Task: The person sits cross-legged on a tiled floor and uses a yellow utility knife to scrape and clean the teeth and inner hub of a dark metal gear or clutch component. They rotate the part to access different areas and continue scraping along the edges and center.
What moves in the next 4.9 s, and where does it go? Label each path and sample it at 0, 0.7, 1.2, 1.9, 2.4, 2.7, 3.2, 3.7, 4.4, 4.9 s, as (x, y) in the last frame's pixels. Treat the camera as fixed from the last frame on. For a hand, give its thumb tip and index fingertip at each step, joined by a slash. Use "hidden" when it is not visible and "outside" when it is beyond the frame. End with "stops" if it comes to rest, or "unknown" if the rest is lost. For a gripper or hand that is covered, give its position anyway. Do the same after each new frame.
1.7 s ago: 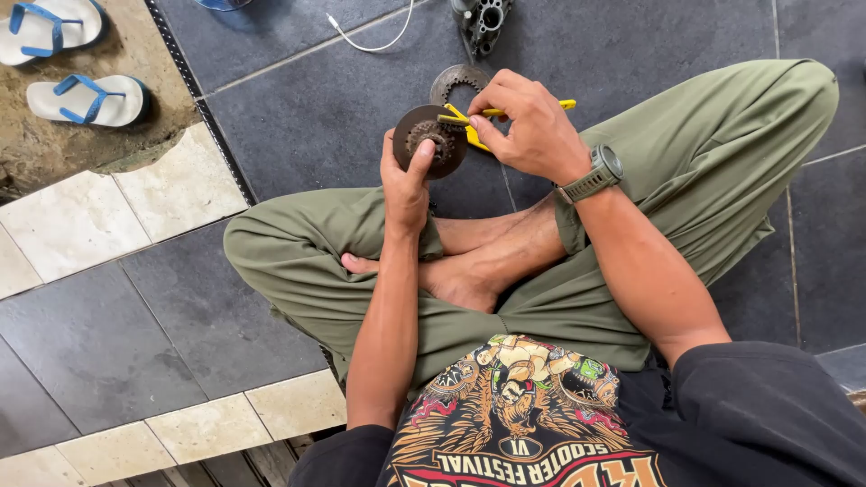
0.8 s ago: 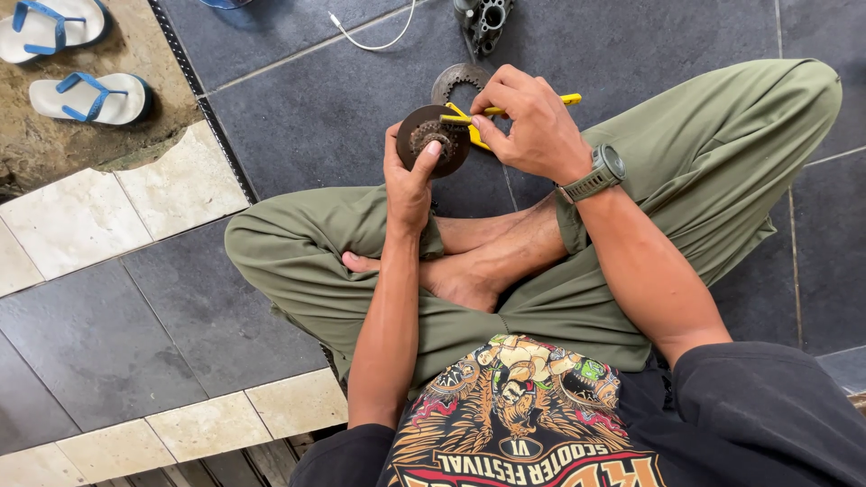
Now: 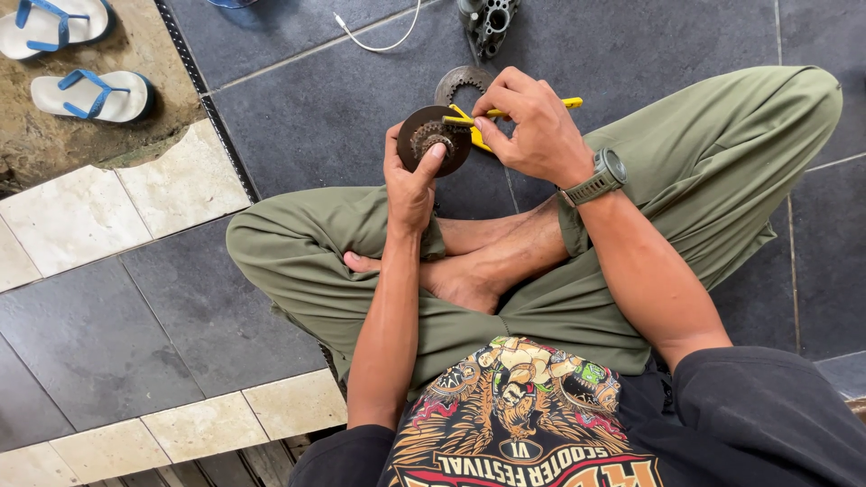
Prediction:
dark metal gear with disc: (434, 141) (448, 149) (453, 152) (455, 153) (446, 146) (452, 151) (439, 142) (454, 151) (443, 139) (435, 137)
left hand: (439, 147)/(420, 126) (460, 153)/(432, 130) (469, 157)/(448, 122) (473, 160)/(452, 122) (460, 151)/(432, 122) (469, 155)/(447, 119) (450, 148)/(420, 126) (467, 156)/(444, 123) (455, 152)/(425, 118) (442, 143)/(416, 112)

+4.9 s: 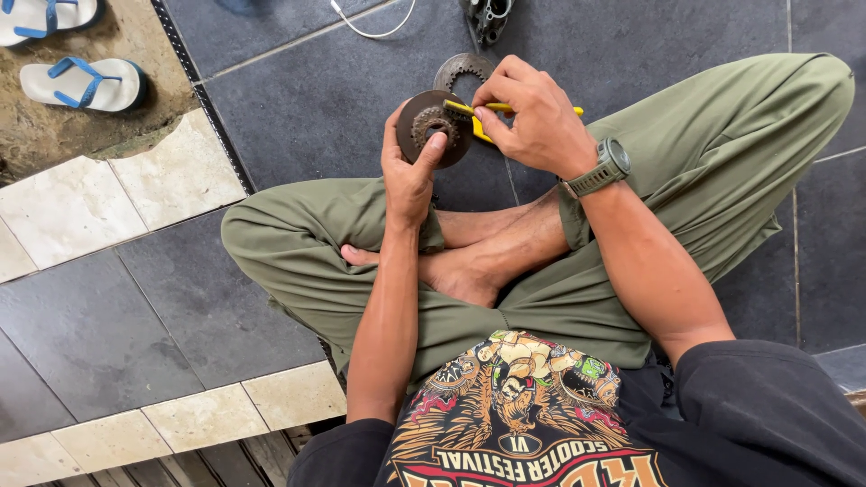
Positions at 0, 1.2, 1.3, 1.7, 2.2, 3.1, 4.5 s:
left hand: (441, 136)/(414, 103) (451, 144)/(422, 103) (457, 149)/(430, 104) (454, 147)/(423, 117) (450, 144)/(418, 103) (441, 140)/(405, 106) (463, 147)/(433, 114)

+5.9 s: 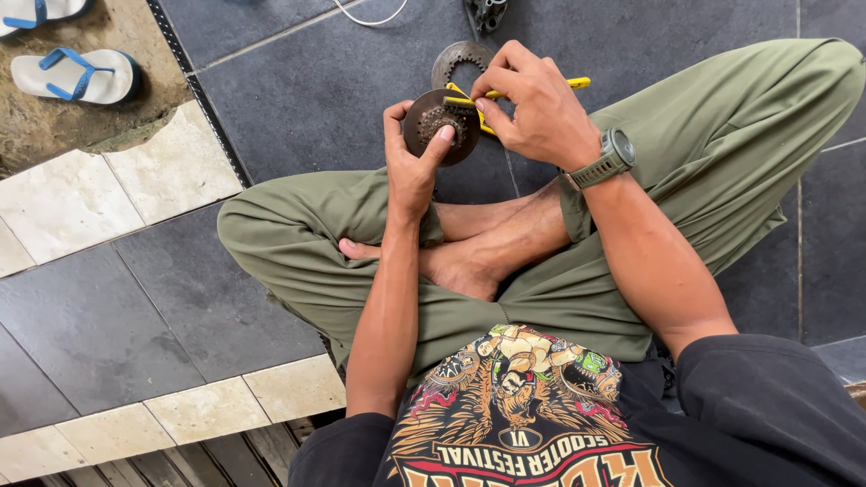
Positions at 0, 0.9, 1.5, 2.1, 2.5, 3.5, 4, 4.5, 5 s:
left hand: (448, 132)/(419, 112) (457, 132)/(424, 93) (456, 130)/(432, 101) (440, 126)/(419, 111) (459, 134)/(429, 112) (468, 137)/(440, 102) (446, 130)/(411, 106) (467, 139)/(442, 100) (453, 133)/(417, 103)

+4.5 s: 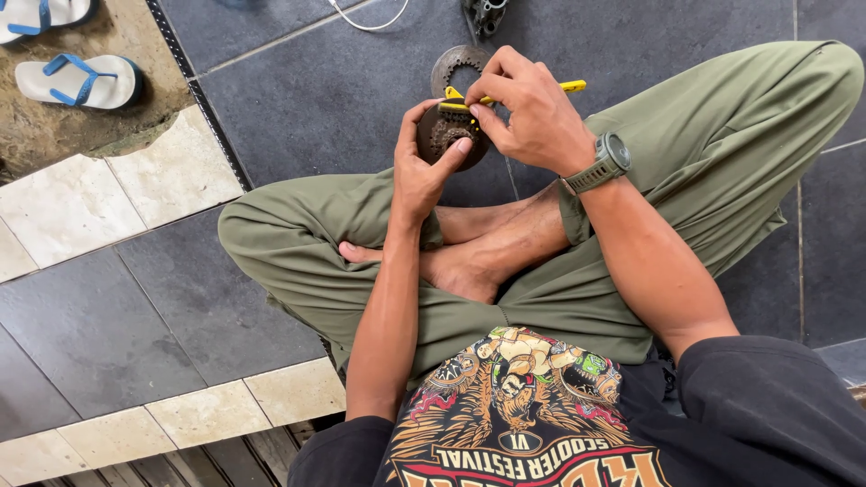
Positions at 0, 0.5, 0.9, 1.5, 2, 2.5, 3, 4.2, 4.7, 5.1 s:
dark metal gear with disc: (452, 137) (439, 127) (454, 137) (435, 127) (444, 129) (448, 134) (434, 126) (446, 129) stops
left hand: (466, 141)/(441, 103) (452, 136)/(416, 106) (470, 145)/(447, 106) (451, 134)/(422, 104) (459, 138)/(431, 108) (464, 142)/(437, 109) (444, 132)/(410, 112) (461, 138)/(431, 104) (455, 134)/(430, 100) (462, 138)/(433, 106)

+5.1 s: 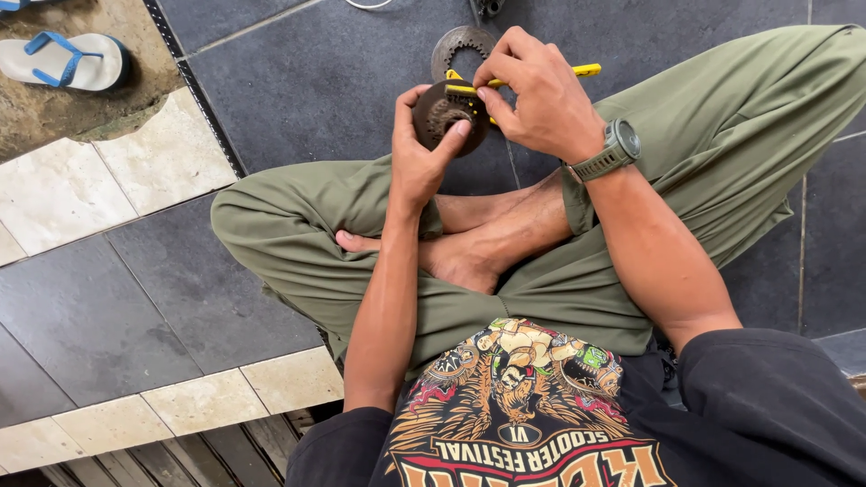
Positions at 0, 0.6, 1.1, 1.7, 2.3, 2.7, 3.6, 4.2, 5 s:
dark metal gear with disc: (451, 119) (431, 108) (447, 117) (452, 125) (434, 113) (441, 118) (455, 130) (458, 132) (449, 130)
left hand: (465, 125)/(434, 92) (444, 114)/(409, 81) (465, 126)/(434, 92) (472, 129)/(446, 94) (454, 124)/(421, 90) (456, 124)/(429, 92) (471, 133)/(446, 97) (474, 134)/(444, 103) (465, 130)/(435, 104)

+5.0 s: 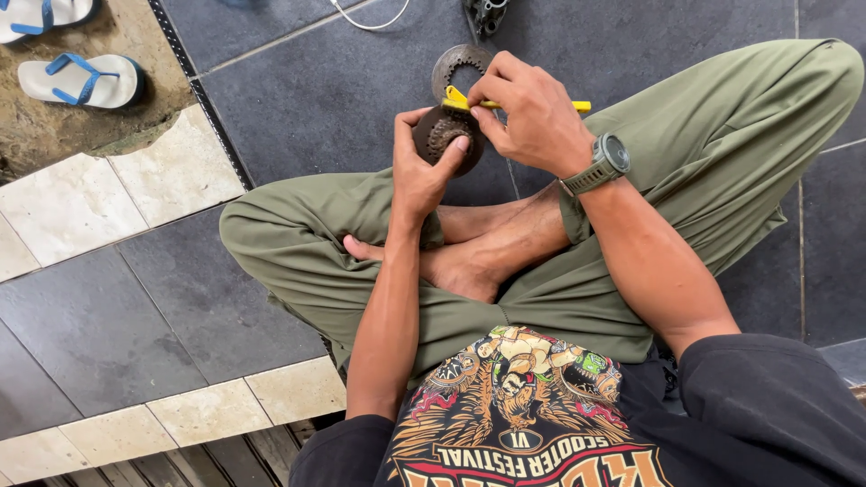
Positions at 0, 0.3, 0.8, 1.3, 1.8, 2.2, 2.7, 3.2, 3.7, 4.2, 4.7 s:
thin yellow brush: (517, 106) (518, 106) (515, 113) (508, 120) (499, 127) (507, 123) (505, 122) (503, 124) (505, 123) (507, 121) (511, 116)
left hand: (463, 140)/(434, 116) (465, 140)/(434, 115) (469, 142)/(436, 117) (469, 141)/(436, 118) (470, 144)/(438, 121) (468, 142)/(436, 119) (473, 147)/(440, 120) stops

